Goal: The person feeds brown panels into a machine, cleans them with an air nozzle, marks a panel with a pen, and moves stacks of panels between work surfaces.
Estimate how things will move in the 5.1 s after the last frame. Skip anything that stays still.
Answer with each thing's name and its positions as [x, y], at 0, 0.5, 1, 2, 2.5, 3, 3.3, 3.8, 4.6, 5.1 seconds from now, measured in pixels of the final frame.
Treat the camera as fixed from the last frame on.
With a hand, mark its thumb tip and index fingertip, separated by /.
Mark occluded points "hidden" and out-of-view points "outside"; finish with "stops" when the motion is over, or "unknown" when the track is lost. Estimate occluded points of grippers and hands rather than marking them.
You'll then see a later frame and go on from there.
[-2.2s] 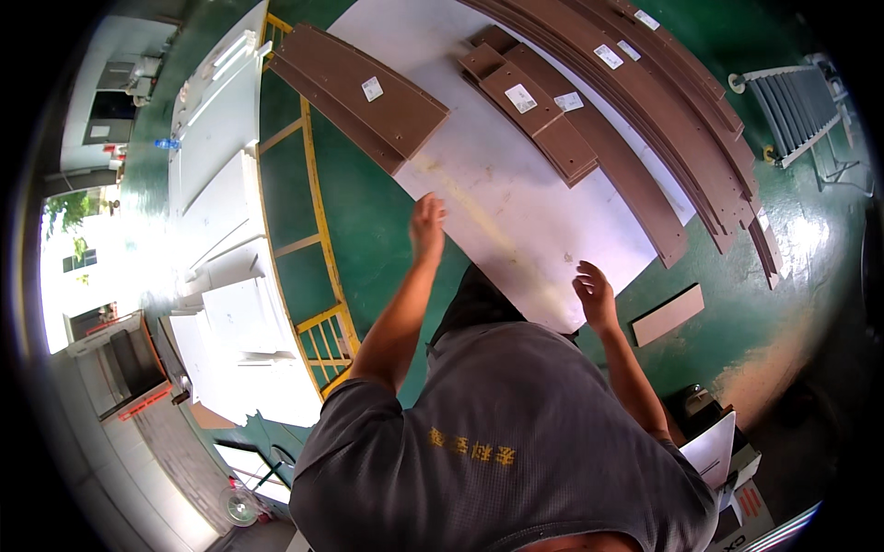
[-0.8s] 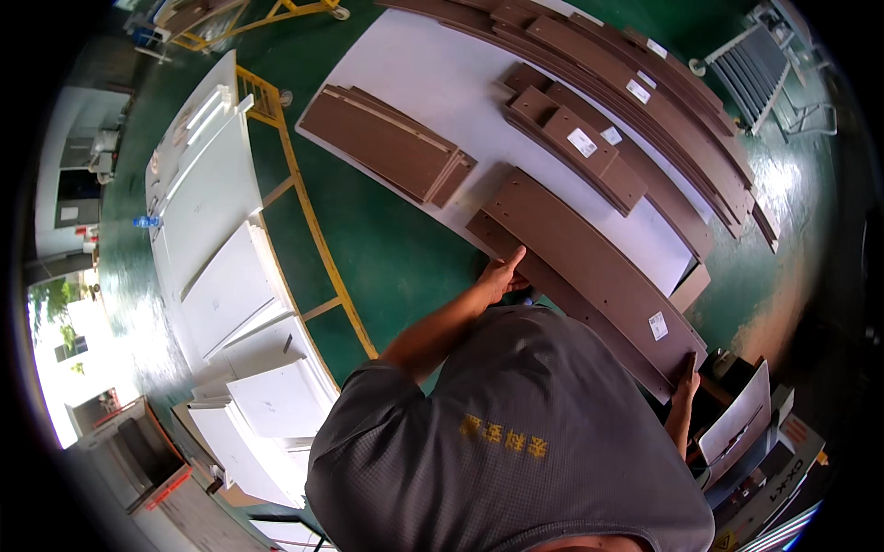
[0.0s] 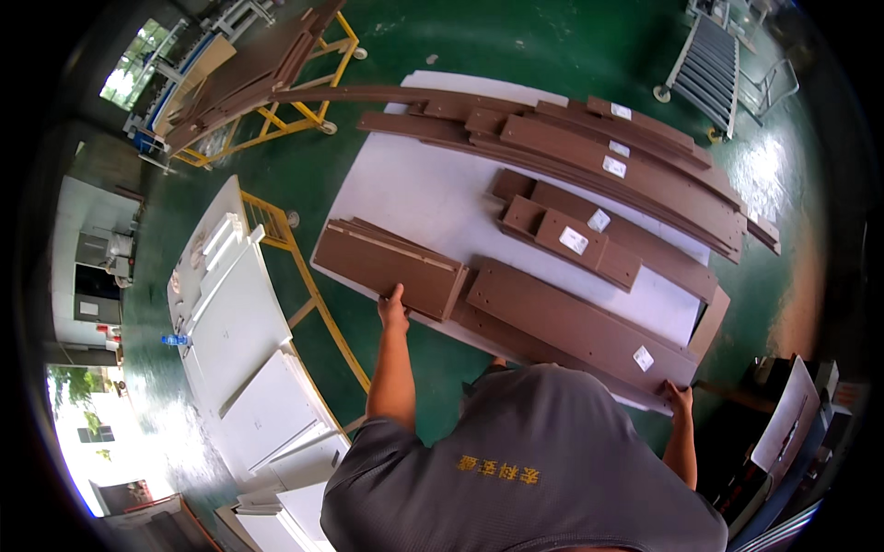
stack of long wide brown panels: [573, 335] [566, 309] [556, 275] stops
stack of short brown panels: [389, 266] [396, 223] [483, 99] stops
white-topped wheeled cart: [511, 228] [511, 228] [470, 220] [499, 207] [507, 198] [511, 198] [512, 199] [496, 194] hidden hidden
left hand: [400, 283]/[390, 282] [410, 237]/[401, 241] [388, 293]/[374, 313] [412, 270]/[409, 268] [416, 244]/[405, 245] [434, 213]/[436, 223] [442, 214]/[443, 217] [384, 230]/[386, 229] [260, 230]/[260, 234] [218, 218]/[220, 221]
right hand: [669, 379]/[675, 382] [666, 355]/[674, 354] [646, 337]/[656, 340] [649, 332]/[661, 330] [643, 332]/[658, 331] [557, 358]/[562, 359] [466, 295]/[470, 293] [413, 202]/[431, 183] [235, 115]/[230, 103] [183, 130]/[188, 121]

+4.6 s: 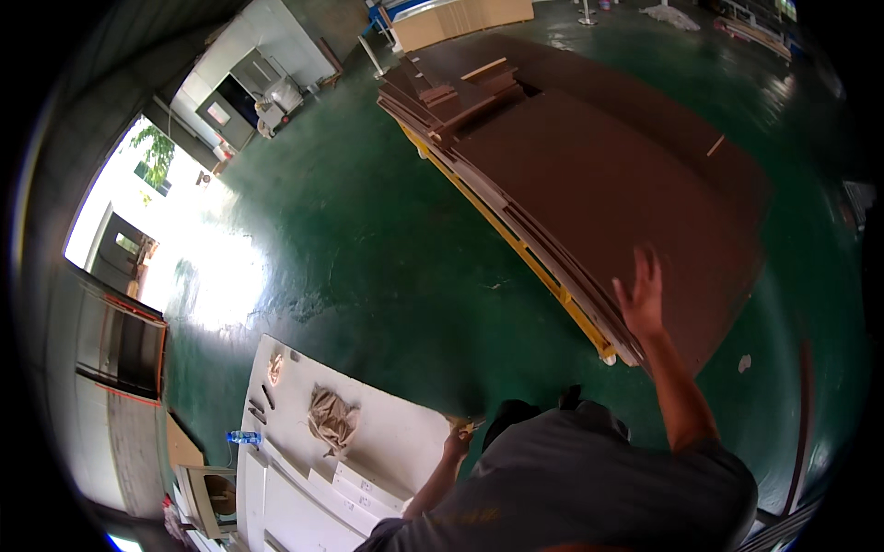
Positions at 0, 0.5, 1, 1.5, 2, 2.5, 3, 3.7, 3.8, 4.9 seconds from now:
stack of drilled brown panels: [423, 86] [423, 86] [423, 86] [409, 94] [412, 120] [491, 104] [736, 290] [794, 497] [795, 498] hidden
left hand: [471, 434]/[464, 428] [412, 316]/[410, 317] [388, 145]/[387, 150] [412, 123]/[418, 132] [404, 121]/[418, 130] [478, 91]/[508, 100] [734, 233]/[746, 270] [831, 427]/[819, 447] [831, 427]/[820, 446] unknown
right hand: [622, 280]/[638, 247] [456, 115]/[473, 105] [442, 89]/[462, 94] [419, 115]/[442, 116] [417, 166]/[447, 167] [458, 205]/[517, 191] [592, 385]/[652, 401] unknown

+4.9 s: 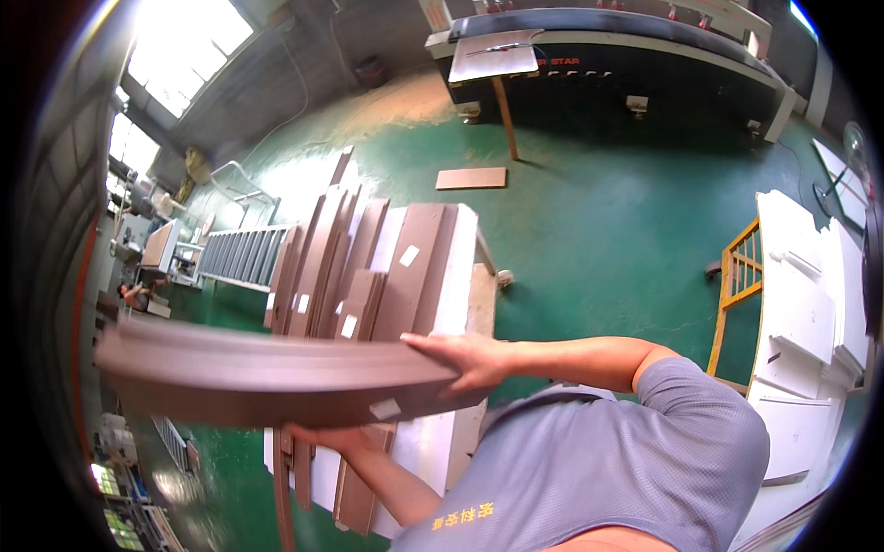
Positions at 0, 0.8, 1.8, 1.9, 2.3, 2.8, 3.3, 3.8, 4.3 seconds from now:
stack of drilled brown panels: [297, 375] [516, 54] [499, 22] [493, 25] [488, 42] [488, 37] stops
air nozzle gun: hidden [515, 16] outside outside outside outside stops
left hand: [283, 427]/[284, 386] [509, 81]/[512, 89] [491, 35]/[492, 42] [484, 40]/[484, 47] [480, 56]/[463, 56] [494, 53]/[472, 48] [529, 49]/[511, 40] [538, 45]/[522, 39] [537, 50]/[520, 41]
right hand: [449, 396]/[408, 334] [536, 73]/[538, 74] [522, 66]/[520, 65] [517, 71]/[516, 72] [591, 24]/[593, 27] [592, 3]/[593, 8] stops

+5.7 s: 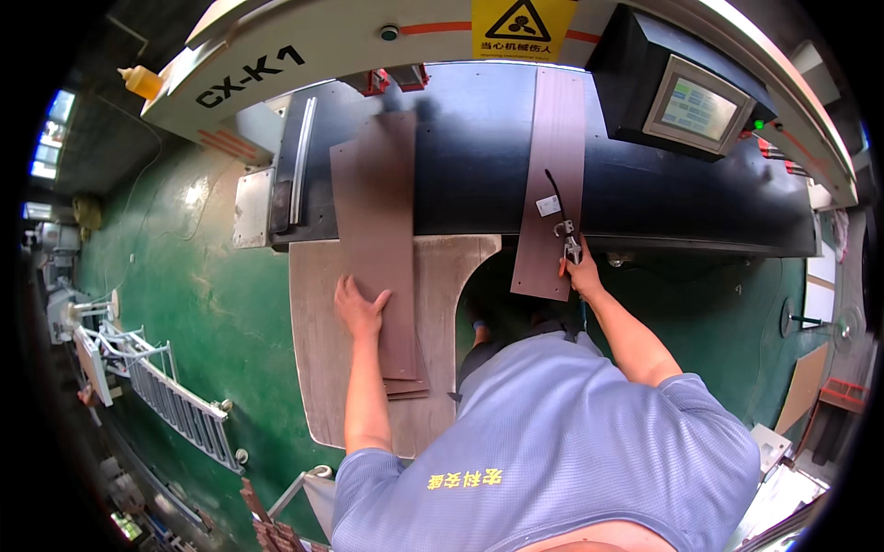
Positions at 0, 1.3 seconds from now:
stack of drilled brown panels: [380, 255] [367, 269]
air nozzle gun: [568, 235] [433, 279]
brown panel with white label: [552, 186] [586, 196]
plain brown panel: [383, 241] [535, 191]
left hand: [390, 292]/[352, 278] [354, 286]/[317, 270]
right hand: [561, 261]/[577, 235] [446, 291]/[457, 251]

